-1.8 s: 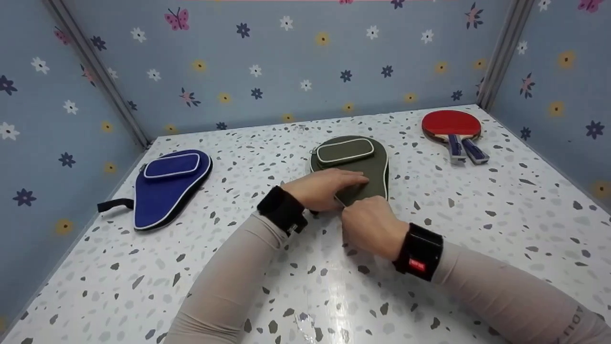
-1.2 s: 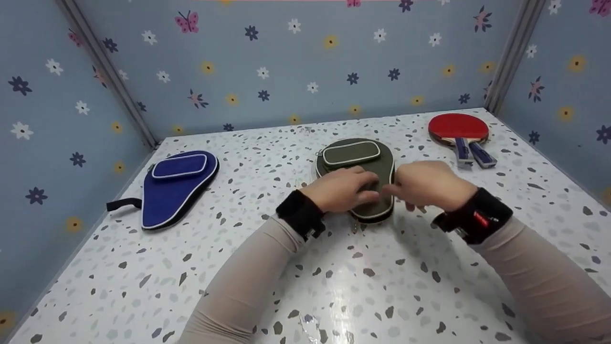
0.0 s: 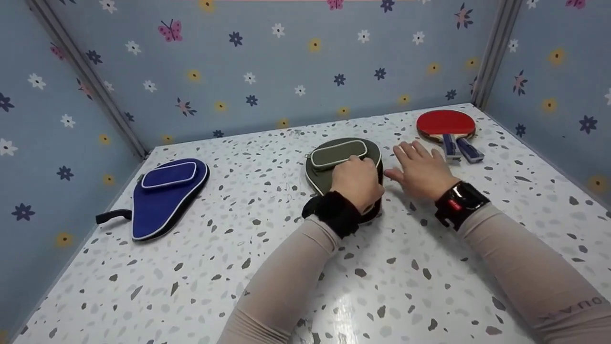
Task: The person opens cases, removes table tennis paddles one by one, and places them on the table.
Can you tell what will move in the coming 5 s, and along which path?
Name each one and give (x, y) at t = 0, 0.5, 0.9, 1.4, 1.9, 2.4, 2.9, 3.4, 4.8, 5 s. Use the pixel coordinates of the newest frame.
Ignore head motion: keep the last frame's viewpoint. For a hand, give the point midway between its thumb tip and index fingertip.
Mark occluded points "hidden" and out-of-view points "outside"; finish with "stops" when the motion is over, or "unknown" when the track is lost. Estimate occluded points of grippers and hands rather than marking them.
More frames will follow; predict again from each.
olive green paddle case: (344, 174) (342, 174) (339, 173) (324, 180) (315, 182) stops
red paddle with orange handle: hidden (344, 167) (344, 167) (344, 167) (344, 167) (332, 168) (341, 169) (347, 166) (376, 134) (380, 137)
left hand: (364, 171) (358, 155) (340, 156) (287, 151) (267, 161) (263, 170) stops
right hand: (383, 155) (374, 160) (372, 159) (363, 160) (346, 173) (344, 189) (347, 179) (363, 176) (387, 156) (389, 157)

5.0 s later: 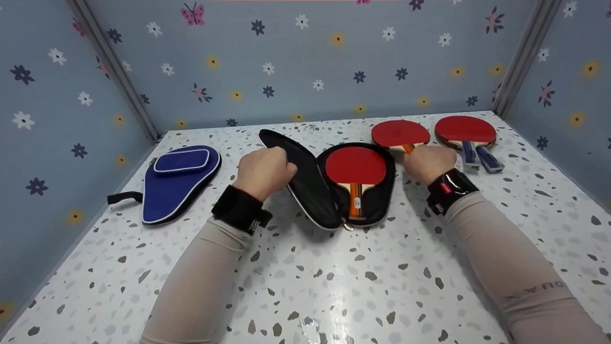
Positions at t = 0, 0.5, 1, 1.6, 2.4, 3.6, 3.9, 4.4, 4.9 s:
red paddle with orange handle: (356, 174) (356, 174) (356, 174) (356, 174) (351, 175) (355, 164) (367, 141) (398, 126) (404, 136)
right hand: (406, 160) (407, 165) (404, 169) (366, 171) (351, 203) (369, 176) (382, 157) (411, 144) (417, 150)

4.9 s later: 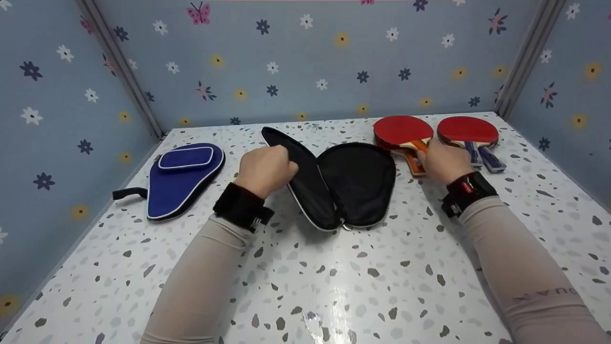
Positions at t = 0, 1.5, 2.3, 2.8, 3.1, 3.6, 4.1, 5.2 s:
olive green paddle case: (330, 181) (337, 181) (357, 177) (357, 181) (357, 181) (358, 181) (349, 174) hidden
left hand: (277, 165) (290, 142) (365, 167) (370, 183) (375, 193) (378, 201) (358, 190) unknown
right hand: (419, 150) (421, 152) (411, 144) (410, 143) (407, 144) (403, 143) (395, 144) unknown

